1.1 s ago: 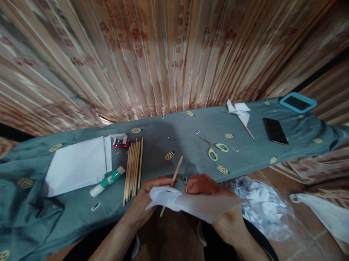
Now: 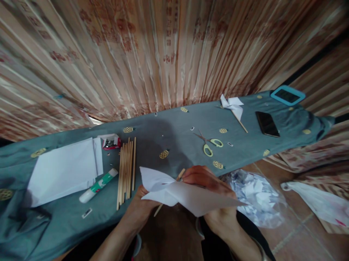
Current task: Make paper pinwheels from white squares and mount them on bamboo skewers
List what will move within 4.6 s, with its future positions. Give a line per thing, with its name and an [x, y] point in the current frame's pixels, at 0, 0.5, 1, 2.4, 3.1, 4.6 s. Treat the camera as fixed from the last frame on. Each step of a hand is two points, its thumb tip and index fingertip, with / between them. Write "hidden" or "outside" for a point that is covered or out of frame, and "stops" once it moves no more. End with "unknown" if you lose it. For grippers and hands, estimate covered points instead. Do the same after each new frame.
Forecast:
white paper pinwheel: [172, 191] [171, 188] [171, 188] [173, 170] [161, 199] [161, 190]
bamboo skewer: [170, 192] [169, 193] [168, 194] [159, 216] outside [158, 244]
left hand: [171, 197]/[164, 196] [172, 200]/[167, 196] [174, 200]/[170, 199] [172, 197]/[174, 198] [165, 239]/[166, 222] [166, 223]/[165, 214]
right hand: [193, 191]/[182, 183] [194, 188]/[183, 183] [192, 187]/[183, 182] [175, 172]/[177, 170] [159, 203]/[165, 192] [164, 192]/[164, 186]

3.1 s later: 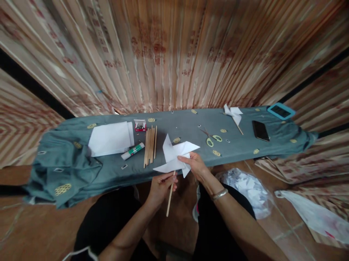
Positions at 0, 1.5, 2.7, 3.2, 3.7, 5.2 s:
left hand: [179, 176]/[178, 174] [177, 179]/[175, 176] [176, 177]/[178, 178] [177, 177]/[178, 178] [179, 177]/[178, 178] [179, 175]/[181, 182]

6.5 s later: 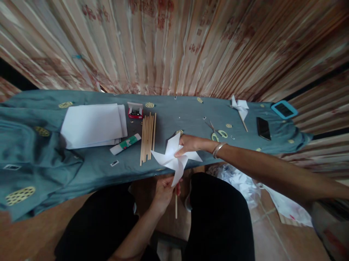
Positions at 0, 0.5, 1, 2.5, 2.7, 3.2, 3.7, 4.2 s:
white paper pinwheel: [175, 156] [176, 156] [176, 156] [183, 110] [185, 110] [186, 105] [194, 115] [196, 116]
bamboo skewer: [176, 189] [176, 189] [177, 191] [183, 141] [182, 141] [184, 137] [185, 143] [185, 145]
left hand: [182, 177]/[182, 186] [184, 179]/[182, 185] [184, 180]/[184, 181] [186, 136]/[185, 139] [185, 135]/[185, 136] [186, 137]/[184, 135] [188, 143]/[186, 141] [188, 145]/[187, 143]
right hand: [175, 159]/[178, 156] [175, 159]/[177, 154] [176, 159]/[178, 154] [185, 147]/[182, 151] [178, 150]/[178, 155] [180, 145]/[177, 149] [220, 119]/[217, 116] [210, 124]/[210, 117]

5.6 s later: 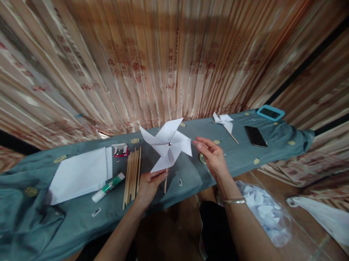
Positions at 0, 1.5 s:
right hand: [197, 145]/[197, 140] [192, 151]/[194, 143]

